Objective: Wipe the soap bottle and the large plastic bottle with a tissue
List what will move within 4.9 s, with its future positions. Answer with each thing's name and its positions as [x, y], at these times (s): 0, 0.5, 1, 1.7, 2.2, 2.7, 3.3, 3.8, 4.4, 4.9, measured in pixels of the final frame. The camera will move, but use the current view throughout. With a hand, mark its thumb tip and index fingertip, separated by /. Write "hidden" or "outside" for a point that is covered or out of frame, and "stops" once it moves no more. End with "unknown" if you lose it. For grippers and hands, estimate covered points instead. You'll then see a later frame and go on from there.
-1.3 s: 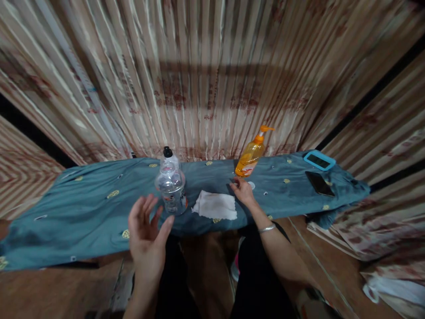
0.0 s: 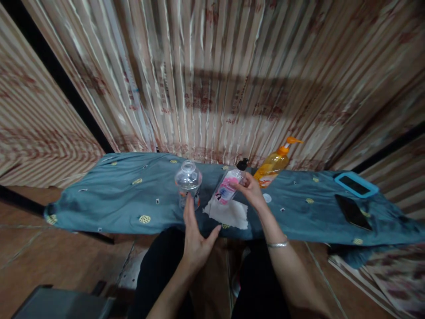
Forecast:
small clear bottle with pink label: [228, 187] [228, 191] [229, 192] [227, 192] [228, 192] [229, 192] [232, 194] [229, 195] stops
black bottle cap: [242, 164] [234, 177] [239, 177] [234, 176] [236, 175] [238, 174] [251, 170] [256, 197] stops
left hand: [216, 222]/[188, 195] [234, 204]/[225, 188] [236, 207]/[227, 193] [234, 205]/[227, 194] [235, 205]/[228, 192] [236, 206]/[229, 191] [237, 209]/[227, 189] [234, 208]/[225, 192] [234, 211]/[221, 190] [203, 223]/[194, 207]
right hand: [229, 181]/[231, 175] [230, 196]/[235, 177] [231, 182]/[232, 179] [241, 178]/[239, 169] [239, 177]/[236, 172] [236, 179]/[233, 172] [250, 173]/[247, 168] [251, 197]/[253, 196] [230, 207]/[229, 191] [225, 207]/[223, 201]

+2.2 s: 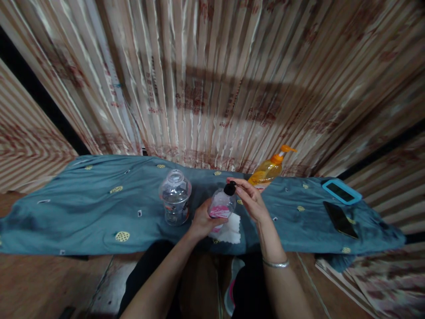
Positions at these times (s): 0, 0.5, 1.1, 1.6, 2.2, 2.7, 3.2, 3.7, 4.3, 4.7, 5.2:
small clear bottle with pink label: [221, 206] [222, 206] [225, 207] [222, 208] [220, 209] [221, 209] [221, 209] [222, 216] stops
black bottle cap: [230, 188] [232, 187] [247, 183] [249, 207] [251, 213] [251, 213] [251, 213] [251, 213] [251, 213] [251, 213] hidden
large clear bottle with orange and silver label: [176, 198] [176, 198] [176, 198] [176, 198] [176, 198] [176, 198] [176, 193] [177, 199] [186, 235] [237, 265] [278, 246]
left hand: [228, 219]/[220, 203] [229, 220]/[221, 201] [230, 222]/[219, 199] [227, 222]/[217, 203] [226, 225]/[212, 201] [192, 241]/[182, 223] [188, 209]/[163, 190] [188, 217]/[173, 207] [203, 267]/[195, 246] outside/[247, 270] [220, 232]/[203, 195]
right hand: [233, 189]/[230, 183] [230, 192]/[226, 183] [246, 186]/[241, 178] [244, 207]/[246, 205] [222, 221]/[222, 202] [217, 220]/[215, 213] [221, 217]/[220, 206] [283, 206]/[262, 196] [216, 277]/[207, 276] [269, 297]/[238, 283] [303, 282]/[272, 255]

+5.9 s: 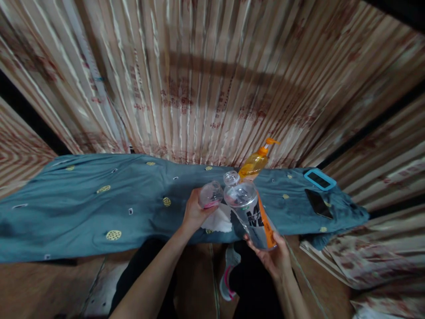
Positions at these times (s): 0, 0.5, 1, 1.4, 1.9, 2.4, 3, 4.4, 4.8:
large clear bottle with orange and silver label: [248, 213] [252, 216] [258, 219] [260, 218] [260, 219] [265, 224] [267, 235] [270, 240] [271, 239]
right hand: [273, 231]/[259, 223] [274, 234]/[266, 226] [286, 238]/[279, 228] [285, 238]/[274, 229] [289, 241]/[279, 229] [289, 259]/[290, 237] [293, 279]/[289, 251] [291, 292]/[297, 256] [291, 288]/[296, 258]

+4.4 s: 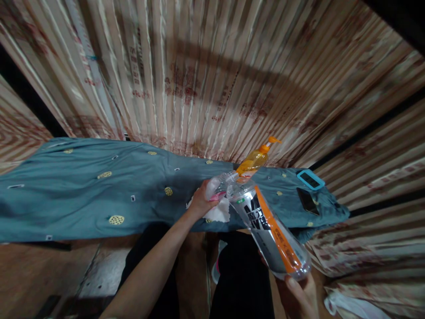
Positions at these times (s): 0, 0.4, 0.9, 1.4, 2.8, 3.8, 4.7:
right hand: [284, 272]/[289, 244] [284, 269]/[288, 245] [290, 268]/[291, 243] [287, 265]/[292, 242] [291, 265]/[298, 242] [292, 264]/[300, 239] [291, 263]/[299, 238]

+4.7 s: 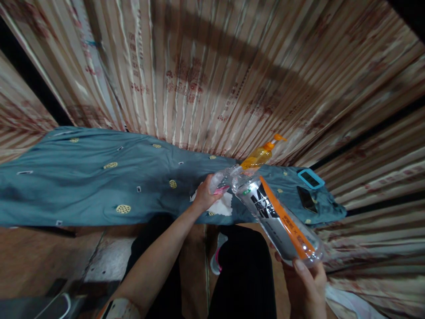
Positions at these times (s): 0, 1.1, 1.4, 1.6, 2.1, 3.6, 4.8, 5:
right hand: [293, 253]/[300, 231] [294, 251]/[304, 229] [294, 250]/[304, 229] [294, 250]/[304, 228] [293, 250]/[302, 228] [293, 247]/[295, 227] [292, 240]/[297, 219] [293, 241]/[299, 220]

